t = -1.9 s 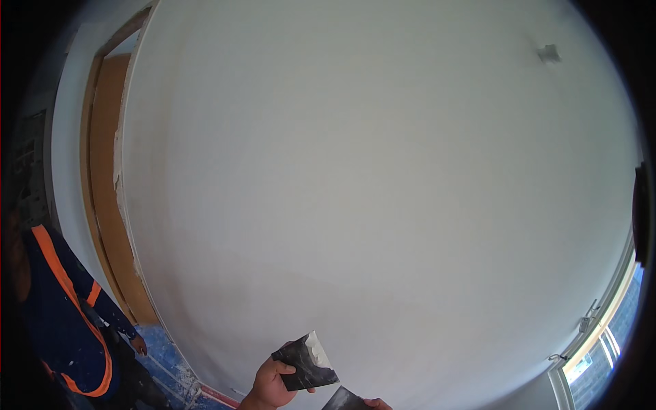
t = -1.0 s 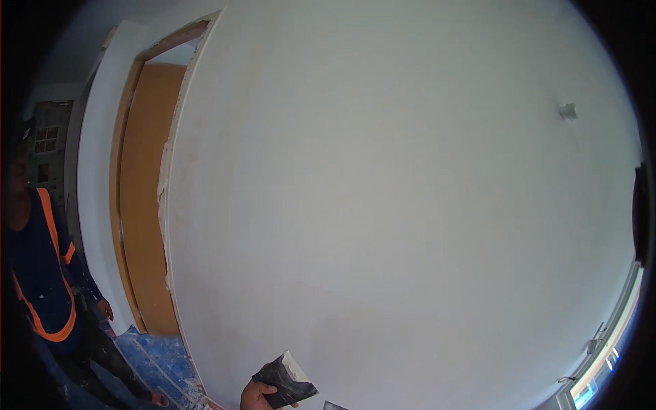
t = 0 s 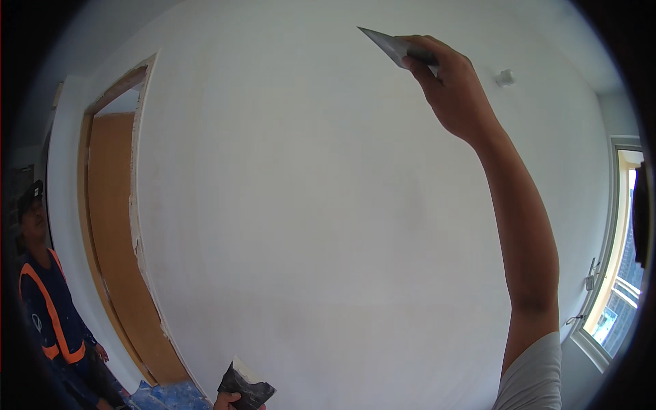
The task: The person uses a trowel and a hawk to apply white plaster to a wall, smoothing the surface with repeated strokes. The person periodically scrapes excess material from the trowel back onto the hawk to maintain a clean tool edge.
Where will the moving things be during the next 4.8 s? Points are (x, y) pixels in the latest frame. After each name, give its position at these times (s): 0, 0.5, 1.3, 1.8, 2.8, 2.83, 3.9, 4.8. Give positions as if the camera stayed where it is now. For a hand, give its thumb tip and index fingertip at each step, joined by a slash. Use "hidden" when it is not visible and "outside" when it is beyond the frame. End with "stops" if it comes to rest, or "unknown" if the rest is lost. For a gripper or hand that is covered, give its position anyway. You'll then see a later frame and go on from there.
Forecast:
dark plaster-streaked scraper blade: (246, 386) (158, 341) (180, 346) (204, 311) (191, 340) (191, 341) (193, 359) (183, 358)
gray steel scraper blade: (392, 47) (151, 73) (209, 224) (288, 333) (184, 85) (184, 81) (198, 114) (212, 303)
left hand: (236, 396)/(234, 375) (145, 341)/(153, 329) (167, 343)/(175, 331) (200, 323)/(201, 298) (178, 353)/(184, 346) (177, 355)/(184, 348) (180, 370)/(184, 362) (180, 366)/(184, 353)
right hand: (410, 60)/(402, 42) (163, 63)/(158, 63) (505, 84)/(502, 80) (293, 337)/(299, 324) (188, 82)/(186, 82) (190, 77)/(187, 76) (207, 116)/(200, 109) (223, 316)/(205, 291)

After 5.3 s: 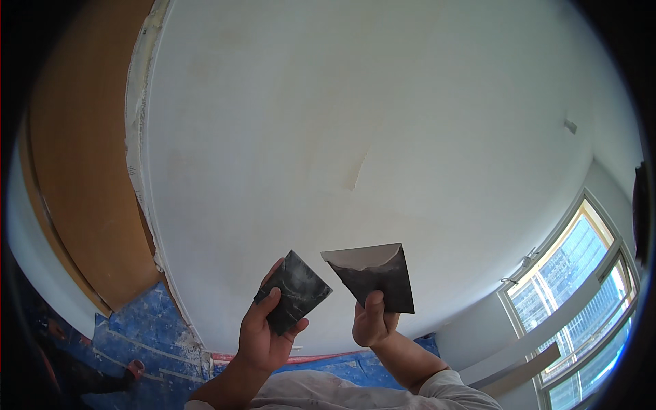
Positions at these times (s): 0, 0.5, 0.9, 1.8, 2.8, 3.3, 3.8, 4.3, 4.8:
dark plaster-streaked scraper blade: (293, 291) (306, 286) (285, 280) (288, 295) (277, 296) (272, 294) (295, 284) (287, 279) (281, 280)
gray steel scraper blade: (373, 277) (356, 282) (460, 147) outside (339, 201) (329, 243) (366, 268) (482, 132) outside
left hand: (273, 289)/(284, 268) (302, 312)/(305, 284) (272, 302)/(293, 279) (275, 317)/(286, 298) (272, 312)/(277, 289) (265, 298)/(269, 278) (290, 299)/(289, 266) (276, 297)/(294, 280) (269, 307)/(277, 286)
right hand: (378, 289)/(371, 258) (366, 289)/(350, 279) (464, 166)/(449, 134) outside (348, 223)/(327, 182) (340, 269)/(328, 232) (361, 285)/(352, 268) (485, 149)/(475, 120) outside

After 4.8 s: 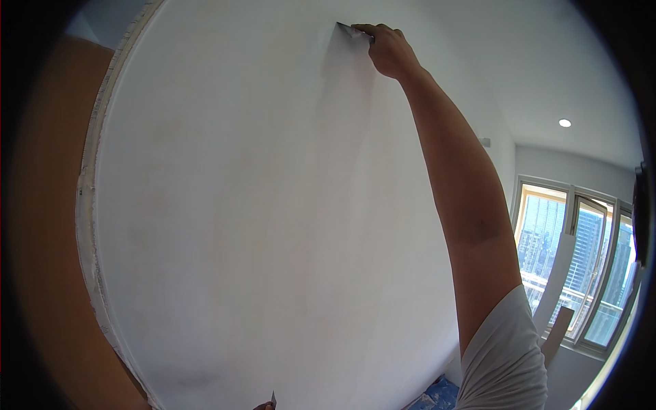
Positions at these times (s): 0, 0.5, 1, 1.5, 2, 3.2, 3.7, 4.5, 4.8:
dark plaster-streaked scraper blade: (273, 400) (286, 397) (287, 398) outside outside (283, 407) (296, 397) (288, 403) (291, 399)
gray steel scraper blade: (356, 32) (354, 79) (341, 248) (324, 344) (355, 31) (330, 358) (352, 365) (354, 48) (347, 30)
left hand: outside/(271, 406) outside/(284, 399) outside/(285, 398) outside/(280, 405) outside/(266, 408) outside/(271, 396) (297, 406)/(282, 380) outside/(290, 404) outside/(290, 402)
right hand: (377, 43)/(354, 27) (381, 94)/(353, 70) (359, 266)/(330, 230) (344, 357)/(314, 336) (368, 38)/(357, 26) (338, 372)/(321, 343) (354, 374)/(343, 359) (376, 58)/(353, 41) (368, 39)/(347, 25)

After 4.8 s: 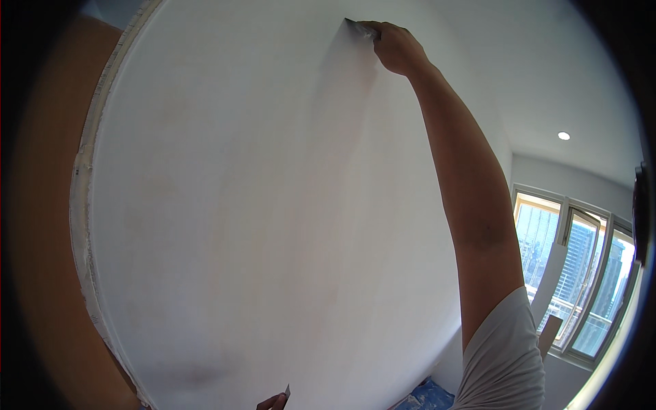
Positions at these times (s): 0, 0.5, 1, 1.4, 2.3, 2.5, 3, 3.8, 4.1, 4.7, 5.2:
dark plaster-streaked scraper blade: (286, 395) (295, 393) (302, 396) outside (280, 409) (277, 407) (299, 394) (311, 396) (291, 389) (278, 404) (284, 398)
gray steel scraper blade: (362, 29) (342, 135) (323, 288) (373, 93) (319, 312) (312, 349) (346, 392) (347, 378) (367, 361) (393, 41) (382, 42)
left hand: outside/(285, 398) outside/(294, 394) outside/(302, 397) outside/(288, 401) outside/(270, 397) outside/(267, 396) (290, 399)/(288, 384) outside/(313, 394) (286, 409)/(303, 387) outside/(274, 406) outside/(281, 400)
right hand: (381, 39)/(362, 24) (362, 153)/(343, 118) (339, 305)/(313, 272) (396, 114)/(375, 84) (332, 326)/(310, 300) (326, 358)/(304, 340) (346, 400)/(332, 384) (355, 379)/(338, 375) (380, 359)/(359, 353) (404, 44)/(390, 36) (392, 48)/(379, 36)

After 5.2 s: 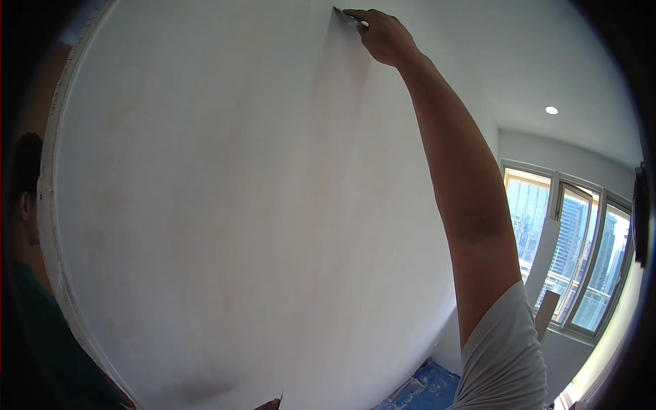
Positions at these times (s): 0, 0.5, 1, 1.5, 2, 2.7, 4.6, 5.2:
dark plaster-streaked scraper blade: (280, 402) (293, 401) (291, 404) outside outside outside (326, 401) (309, 400)
gray steel scraper blade: (351, 17) (343, 106) (332, 269) (322, 339) (348, 27) (326, 211) (355, 390) (418, 64)
left hand: outside/(277, 404) outside/(292, 403) outside/(290, 404) outside outside outside/(281, 406) outside/(331, 400) outside/(307, 405)
right hand: (361, 23)/(347, 12) (363, 122)/(342, 93) (342, 292)/(320, 256) (333, 355)/(311, 336) (364, 39)/(351, 24) (346, 225)/(317, 195) (353, 383)/(333, 385) (427, 74)/(416, 54)

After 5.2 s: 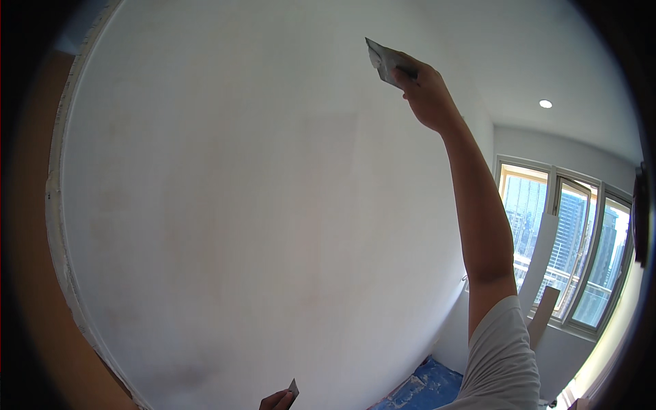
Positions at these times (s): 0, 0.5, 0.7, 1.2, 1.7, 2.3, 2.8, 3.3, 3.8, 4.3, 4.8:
gray steel scraper blade: (388, 64) (345, 23) (338, 27) (331, 103) (329, 186) (323, 296) (325, 341) (344, 348) (378, 150) (331, 22) (318, 126)
left hand: outside/(290, 395) outside/(284, 398) outside/(285, 397) outside/(295, 396) outside/(292, 399) outside/(292, 399) (277, 387)/(278, 377) (290, 397)/(282, 372) (285, 408)/(293, 389) outside/(288, 398) outside/(297, 396)
right hand: (396, 72)/(387, 54) (361, 29)/(345, 19) (363, 40)/(339, 24) (360, 122)/(332, 91) (346, 206)/(323, 167) (334, 313)/(314, 286) (336, 348)/(323, 327) (345, 358)/(331, 348) (387, 169)/(369, 145) (353, 33)/(332, 18) (350, 146)/(320, 113)

